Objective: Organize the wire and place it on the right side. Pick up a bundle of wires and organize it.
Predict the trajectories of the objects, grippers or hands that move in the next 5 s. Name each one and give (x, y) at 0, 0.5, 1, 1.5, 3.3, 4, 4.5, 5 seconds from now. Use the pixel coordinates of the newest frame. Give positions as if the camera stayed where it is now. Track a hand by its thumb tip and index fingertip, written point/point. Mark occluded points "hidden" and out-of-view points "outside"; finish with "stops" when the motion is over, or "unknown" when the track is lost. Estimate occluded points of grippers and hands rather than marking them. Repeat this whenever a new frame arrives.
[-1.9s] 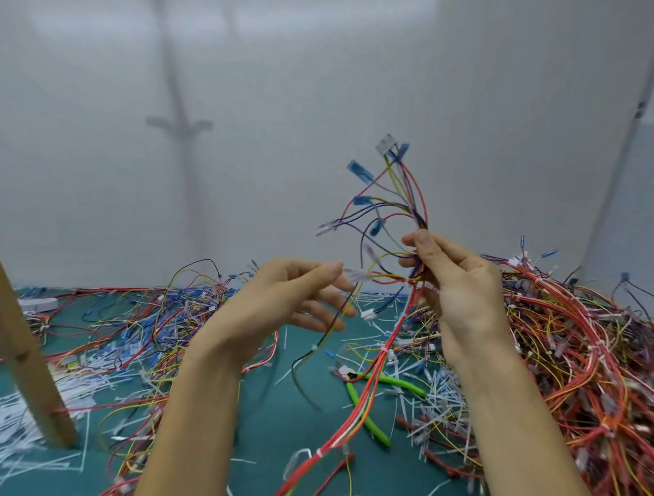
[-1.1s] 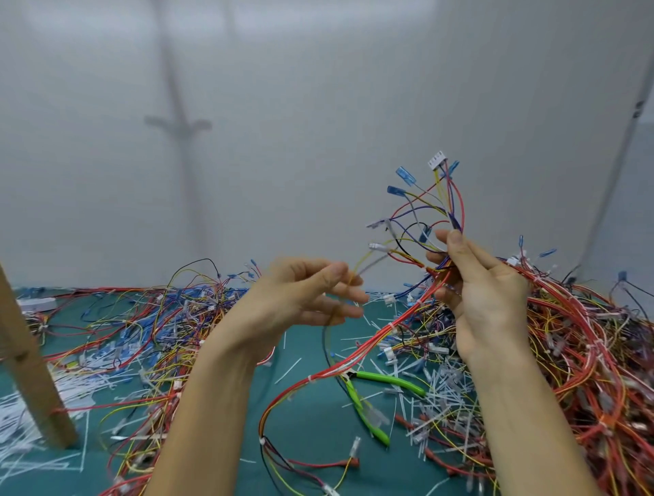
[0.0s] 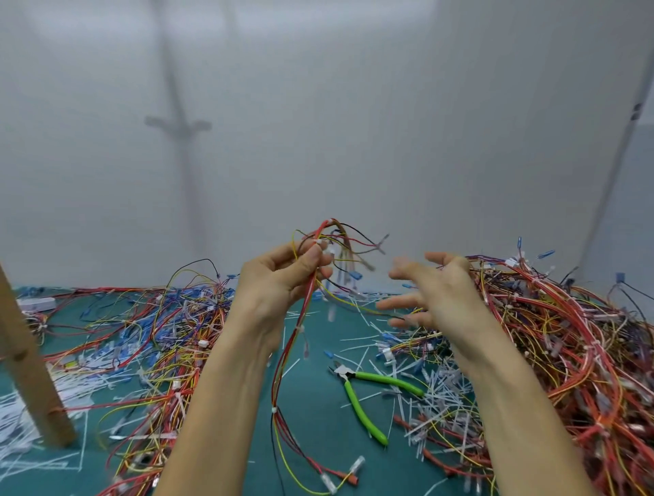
red multicolored wire harness: (311, 276) (303, 293) (357, 268) (405, 271) (411, 243) hidden hidden hidden
red multicolored wire harness with long zip ties: hidden hidden hidden hidden (291, 329) (291, 329) (268, 283) (299, 308)
left hand: (320, 250)/(324, 246) (297, 238)/(299, 240) (339, 255)/(359, 274) (383, 361)/(392, 356) (425, 256)/(436, 253) unknown
right hand: (394, 257)/(414, 253) (290, 326)/(297, 313) (349, 269)/(342, 257) (409, 252)/(405, 241) (400, 239)/(403, 212) (379, 248)/(367, 235) (408, 298)/(408, 294) (355, 303)/(352, 319)

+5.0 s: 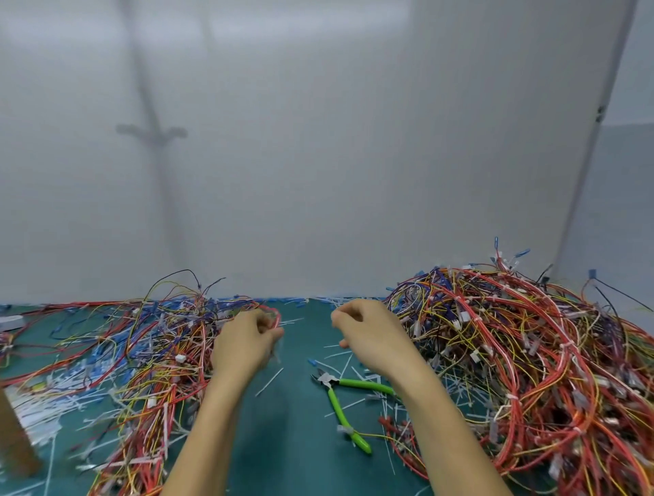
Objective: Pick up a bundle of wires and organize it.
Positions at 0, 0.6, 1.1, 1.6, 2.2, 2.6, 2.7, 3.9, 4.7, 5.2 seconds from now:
red multicolored wire harness with long zip ties: (274, 317) (358, 340) (382, 298) (407, 281) (389, 246) (386, 239) (383, 240) (316, 289) (332, 322) (336, 336)
left hand: (282, 328)/(277, 328) (296, 320)/(296, 327) (271, 336)/(261, 349) (299, 364)/(294, 370) (306, 254)/(332, 256) (330, 357)/(328, 319) (325, 412)/(322, 346) (279, 224)/(322, 254) (346, 279)/(352, 277) (354, 282)/(359, 276)
right hand: (333, 309)/(332, 326) (361, 295)/(364, 286) (414, 245)/(423, 225) (482, 232)/(502, 214) (431, 238)/(440, 204) (427, 233)/(439, 198) (425, 233)/(438, 198) (348, 268)/(338, 232) (345, 260)/(337, 264) (349, 259)/(351, 265)

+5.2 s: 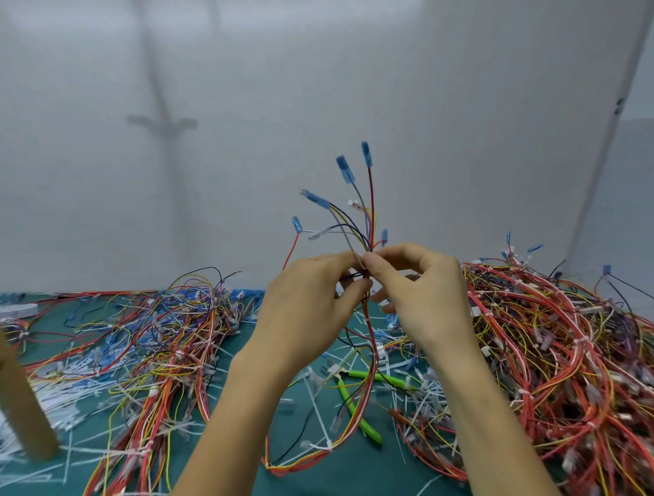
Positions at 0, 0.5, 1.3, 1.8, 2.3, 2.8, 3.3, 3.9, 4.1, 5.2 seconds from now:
red multicolored wire harness with long zip ties: (369, 322) (379, 300) (382, 288) (374, 275) (294, 240) (295, 257) (297, 249) (297, 240) (301, 263) (375, 289)
left hand: (369, 273)/(374, 268) (301, 230)/(312, 226) (345, 277)/(333, 255) (365, 328)/(358, 334) (294, 261)/(293, 254) (290, 233)/(315, 241) (297, 235)/(287, 228) (276, 253)/(281, 228) (264, 242)/(281, 234) (356, 319)/(370, 318)
right hand: (365, 250)/(366, 257) (393, 248)/(383, 253) (412, 247)/(406, 244) (435, 243)/(442, 240) (393, 275)/(367, 250) (381, 273)/(350, 271) (308, 345)/(315, 293) (360, 272)/(346, 264) (347, 311)/(335, 305) (375, 260)/(370, 262)

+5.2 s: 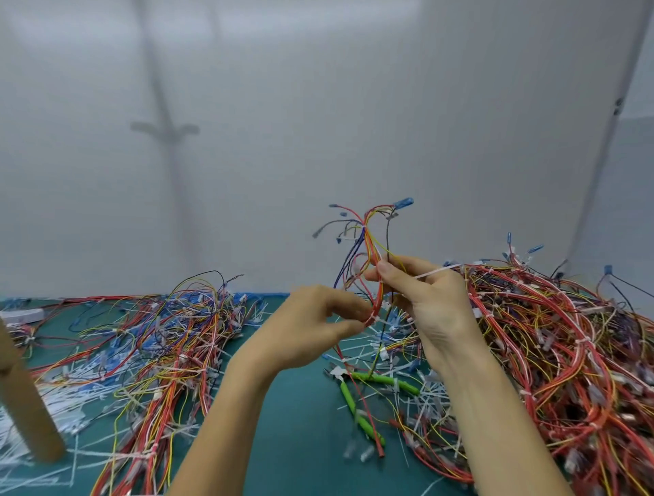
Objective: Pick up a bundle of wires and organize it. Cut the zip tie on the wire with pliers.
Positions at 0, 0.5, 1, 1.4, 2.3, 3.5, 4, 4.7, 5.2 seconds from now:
red multicolored wire harness with long zip ties: (376, 291) (325, 301) (308, 318) (253, 329) (216, 345) (251, 333) (291, 332) (298, 329) (316, 328)
green-handled cutting pliers: (357, 390) (357, 390) (357, 390) (357, 390) (358, 362) (397, 243) (393, 273) (328, 278) (372, 286)
left hand: (357, 321)/(371, 320) (318, 246)/(315, 255) (288, 256)/(293, 262) (230, 254)/(242, 256) (140, 232)/(132, 232) (246, 254)/(245, 246) (305, 266)/(307, 266) (306, 262)/(298, 258) (332, 278)/(339, 269)
right hand: (375, 262)/(370, 265) (328, 310)/(327, 302) (344, 289)/(346, 294) (350, 328)/(349, 337) (343, 371)/(369, 325) (415, 254)/(398, 251) (363, 267)/(368, 275) (316, 272)/(313, 302) (364, 248)/(340, 270)

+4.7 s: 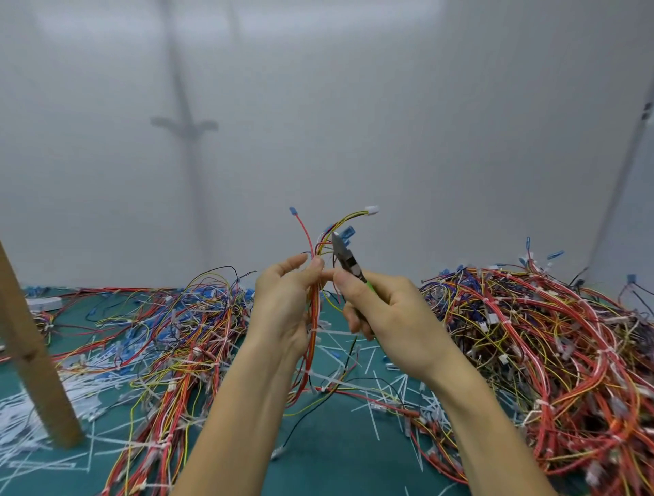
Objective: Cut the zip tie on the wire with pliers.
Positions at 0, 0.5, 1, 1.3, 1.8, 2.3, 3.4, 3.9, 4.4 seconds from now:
red multicolored wire harness with long zip ties: (314, 327) (333, 327) (350, 327) (345, 323) (354, 324) (355, 324) (355, 313) (374, 303) (370, 304)
green-handled cutting pliers: (358, 276) (398, 286) (407, 286) (387, 282) (377, 311) (375, 311) (389, 292) (405, 279) (406, 278)
left hand: (324, 261)/(315, 257) (350, 277)/(358, 268) (343, 262)/(326, 252) (320, 251)/(300, 247) (338, 253)/(318, 254) (340, 254)/(319, 253) (328, 263)/(329, 244) (331, 266)/(345, 276) (365, 291)/(354, 278)
right hand: (339, 271)/(332, 301) (385, 248)/(359, 269) (415, 240)/(381, 282) (383, 253)/(370, 299) (366, 271)/(362, 324) (363, 268)/(364, 326) (346, 286)/(353, 293) (367, 277)/(369, 277) (363, 272)/(368, 274)

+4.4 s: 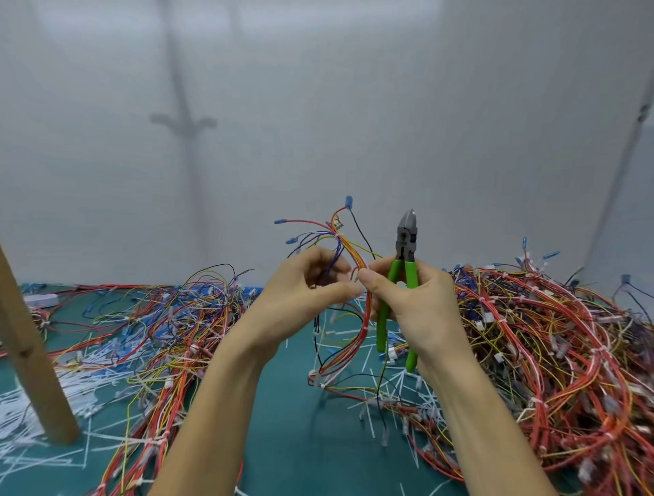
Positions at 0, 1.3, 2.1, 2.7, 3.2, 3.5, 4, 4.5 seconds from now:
red multicolored wire harness with long zip ties: (367, 302) (337, 302) (339, 305) (339, 304) (330, 301) (356, 280) (382, 291) (382, 291)
green-handled cutting pliers: (403, 276) (372, 312) (356, 298) (359, 300) (380, 301) (382, 291) (407, 281) (406, 284)
left hand: (362, 289)/(351, 276) (327, 262)/(302, 256) (326, 264)/(306, 255) (329, 268)/(311, 257) (318, 255)/(295, 251) (301, 242)/(323, 235) (323, 264)/(335, 245) (344, 271)/(332, 245)
right hand: (360, 270)/(365, 273) (361, 272)/(350, 321) (348, 275)/(351, 326) (350, 276)/(358, 329) (370, 259)/(360, 308) (343, 275)/(345, 292) (375, 257)/(370, 270) (374, 257)/(366, 279)

